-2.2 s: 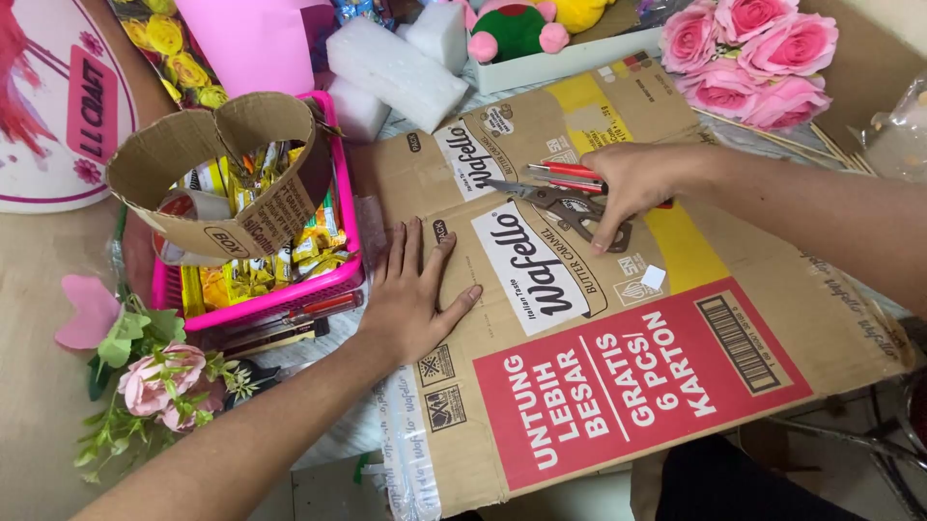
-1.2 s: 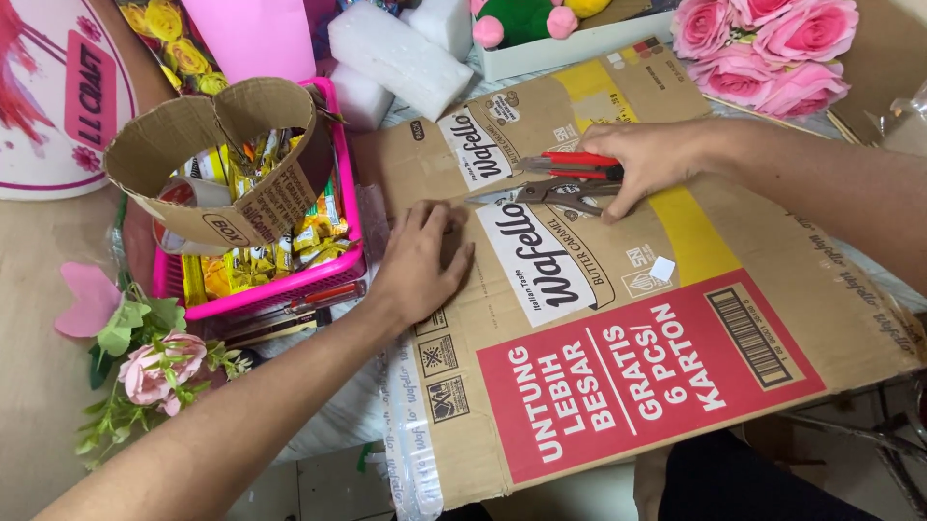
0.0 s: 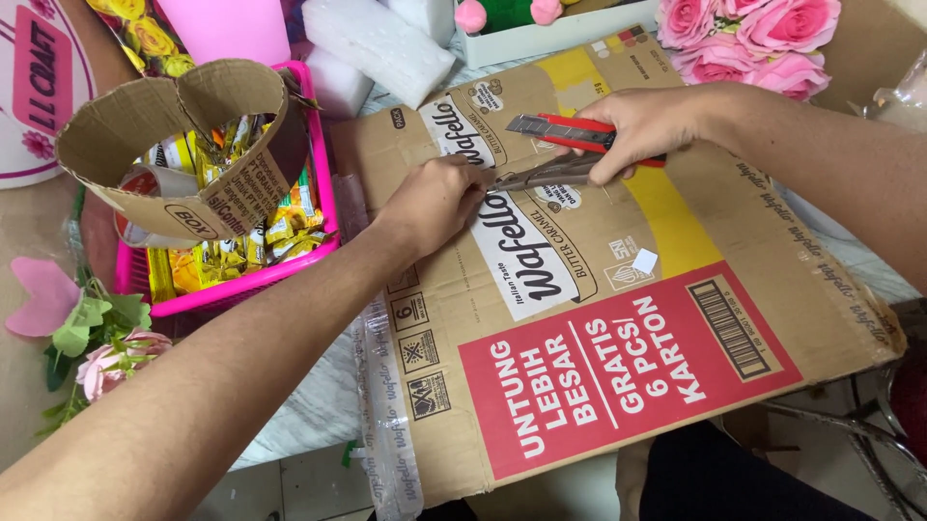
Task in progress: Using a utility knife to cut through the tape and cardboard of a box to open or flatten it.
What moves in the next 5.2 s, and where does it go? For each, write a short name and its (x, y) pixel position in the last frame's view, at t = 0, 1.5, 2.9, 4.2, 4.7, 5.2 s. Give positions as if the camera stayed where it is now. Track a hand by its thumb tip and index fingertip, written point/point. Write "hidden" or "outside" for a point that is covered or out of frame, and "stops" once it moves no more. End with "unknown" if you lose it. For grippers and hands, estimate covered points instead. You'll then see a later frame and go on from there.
red utility knife: (577, 133) (576, 140) (575, 108) (623, 108) (642, 104) (655, 101)
gray-brown scissors: (542, 175) (537, 185) (421, 116) stops
left hand: (478, 187)/(484, 196) (482, 186)/(486, 199) (499, 272)/(478, 278) (508, 265)/(517, 280) (506, 263)/(518, 270) (510, 272)/(504, 299)
right hand: (598, 183)/(560, 165) (605, 206)/(584, 170) (568, 128)/(586, 124) (644, 121)/(621, 96) (668, 115)/(638, 93) (675, 117)/(651, 90)

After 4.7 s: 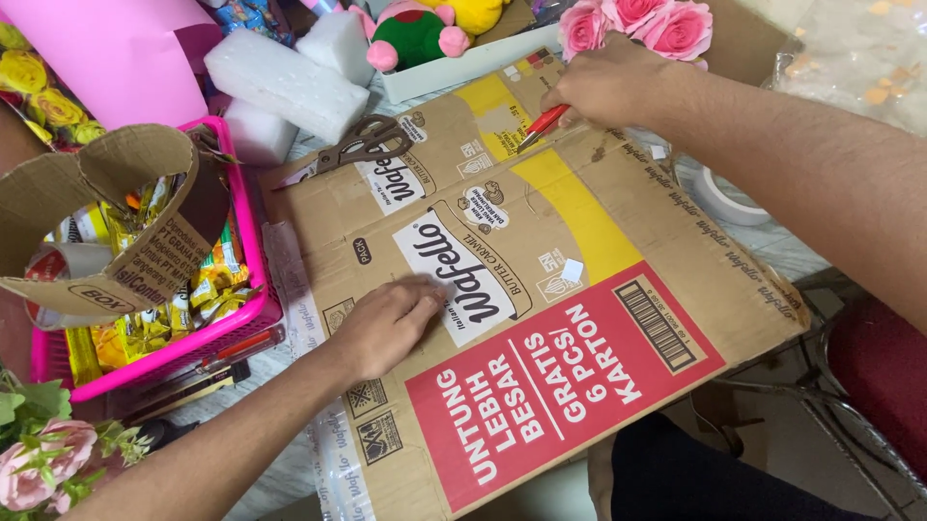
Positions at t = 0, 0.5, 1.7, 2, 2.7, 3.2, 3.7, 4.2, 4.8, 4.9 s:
red utility knife: (549, 120) (560, 117) (574, 114) (576, 114) (615, 105) (516, 147) (411, 202) (367, 216) stops
left hand: (436, 289)/(455, 291) (441, 296)/(444, 322) (469, 326)/(431, 335) (472, 331)/(431, 333) (473, 334)/(430, 335) (464, 329)/(438, 331) (384, 305)/(350, 269) (383, 305)/(349, 256) stops
right hand: (573, 128)/(545, 111) (579, 130)/(556, 106) (589, 122)/(573, 101) (593, 121)/(578, 109) (613, 123)/(628, 106) (513, 170)/(522, 143) (419, 216)/(417, 194) (372, 226)/(371, 206) stops

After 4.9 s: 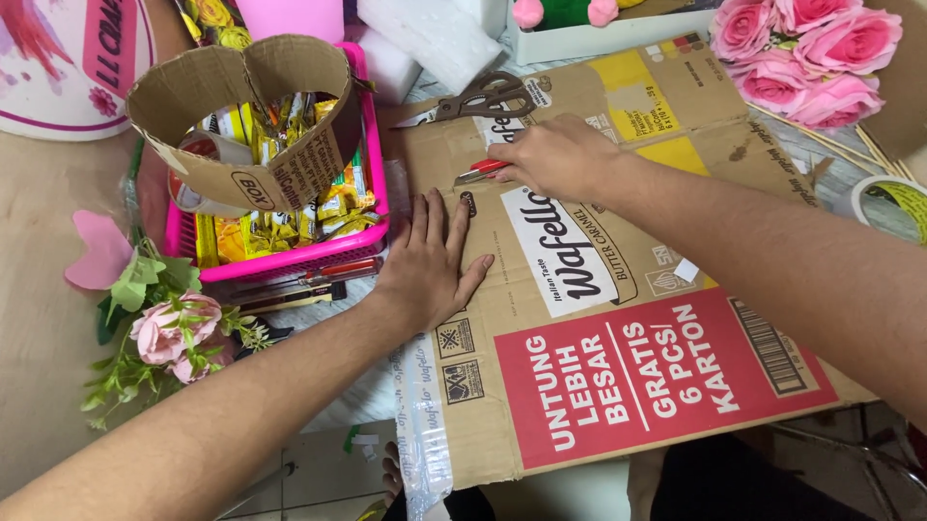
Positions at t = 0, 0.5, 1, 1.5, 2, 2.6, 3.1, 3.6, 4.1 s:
red utility knife: (488, 168) (496, 162) (519, 155) (547, 148) (605, 136) (671, 124) (709, 117) stops
right hand: (498, 175)/(496, 159) (509, 168)/(505, 155) (531, 162)/(527, 147) (560, 158)/(556, 144) (622, 150)/(621, 127) (689, 140)/(698, 123) (730, 126)/(714, 103) (735, 130)/(715, 100) (733, 133)/(714, 107)

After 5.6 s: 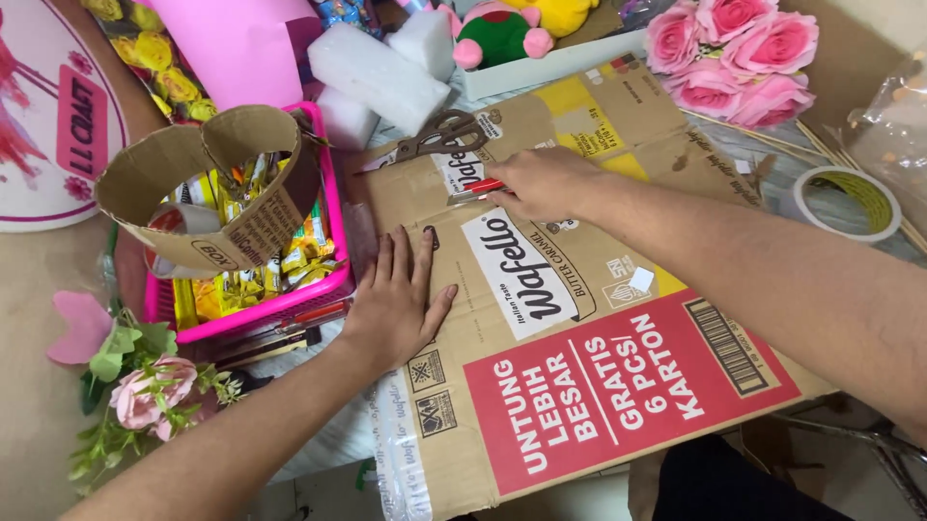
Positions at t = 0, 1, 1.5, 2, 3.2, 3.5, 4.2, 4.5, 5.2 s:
red utility knife: (484, 187) (439, 200) (440, 199) (447, 194) (541, 159) (577, 152) (632, 136) (653, 129) (651, 129)
right hand: (493, 198)/(488, 184) (446, 199)/(441, 189) (446, 196)/(445, 188) (456, 192)/(458, 185) (550, 166)/(545, 154) (610, 157)/(575, 140) (687, 156)/(634, 123) (696, 123)/(652, 118) (682, 134)/(653, 115)

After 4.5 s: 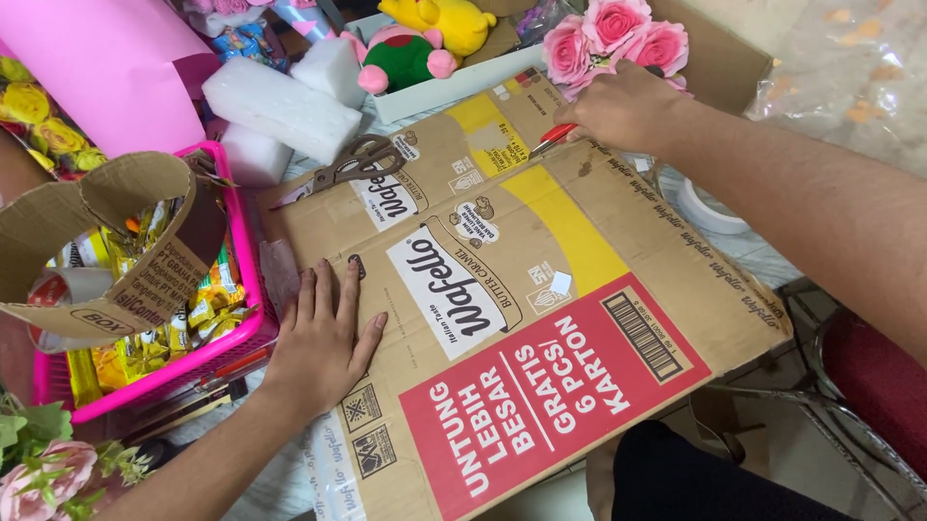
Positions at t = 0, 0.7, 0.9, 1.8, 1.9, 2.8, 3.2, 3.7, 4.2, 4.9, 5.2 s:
red utility knife: (558, 133) (556, 133) (557, 132) (578, 119) (571, 119) (408, 218) (371, 233) (368, 229) (368, 224) (359, 230) (355, 229)
left hand: (380, 321)/(352, 263) (381, 321)/(354, 261) (380, 321)/(352, 260) (380, 322)/(353, 262) (379, 320)/(353, 259) (381, 313)/(332, 267) (378, 301)/(330, 259) (380, 305)/(331, 263) (393, 276)/(324, 249) (368, 301)/(330, 264) (371, 302)/(330, 264)
right hand: (594, 125)/(556, 123) (584, 136)/(556, 121) (589, 135)/(556, 119) (596, 126)/(582, 102) (579, 127)/(575, 111) (421, 222)/(419, 211) (383, 240)/(380, 217) (382, 237)/(380, 214) (382, 231)/(387, 214) (367, 231)/(366, 214) (362, 230)/(356, 215)

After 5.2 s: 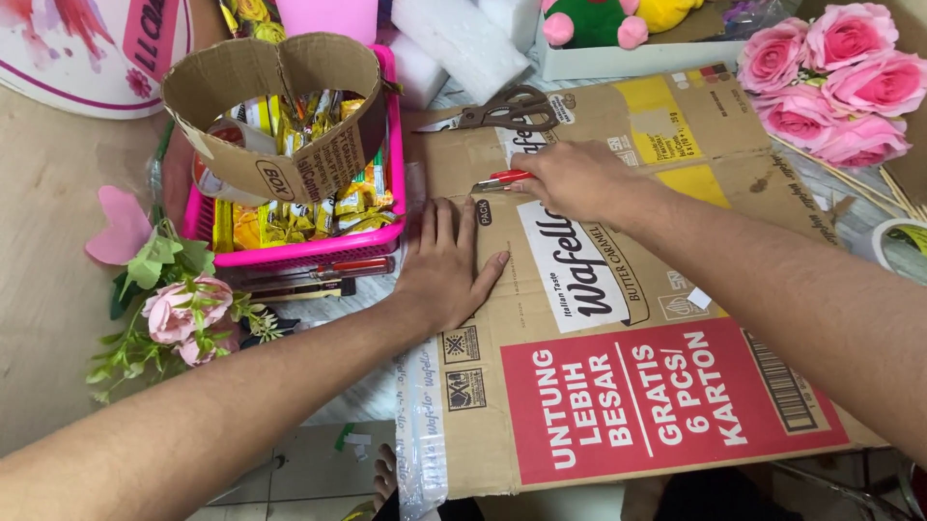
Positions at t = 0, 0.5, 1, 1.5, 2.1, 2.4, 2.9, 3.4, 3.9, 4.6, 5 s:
red utility knife: (508, 178) (502, 176) (522, 172) (552, 167) (587, 159) (611, 157) (648, 154) (672, 153) (695, 151) (730, 147) (741, 147)
left hand: (506, 254)/(469, 205) (504, 255)/(468, 204) (504, 257)/(468, 206) (505, 256)/(468, 206) (506, 255)/(469, 205) (505, 257)/(469, 206) (508, 257)/(476, 204) (535, 185)/(518, 180) (517, 181)/(506, 178) (496, 171)/(496, 140) (545, 208)/(524, 194)
right hand: (519, 181)/(511, 165) (510, 174)/(507, 159) (532, 172)/(526, 158) (564, 170)/(559, 155) (599, 167)/(596, 157) (622, 161)/(617, 151) (667, 165)/(657, 152) (686, 165)/(680, 157) (706, 170)/(700, 158) (746, 161)/(739, 150) (757, 164)/(758, 155)

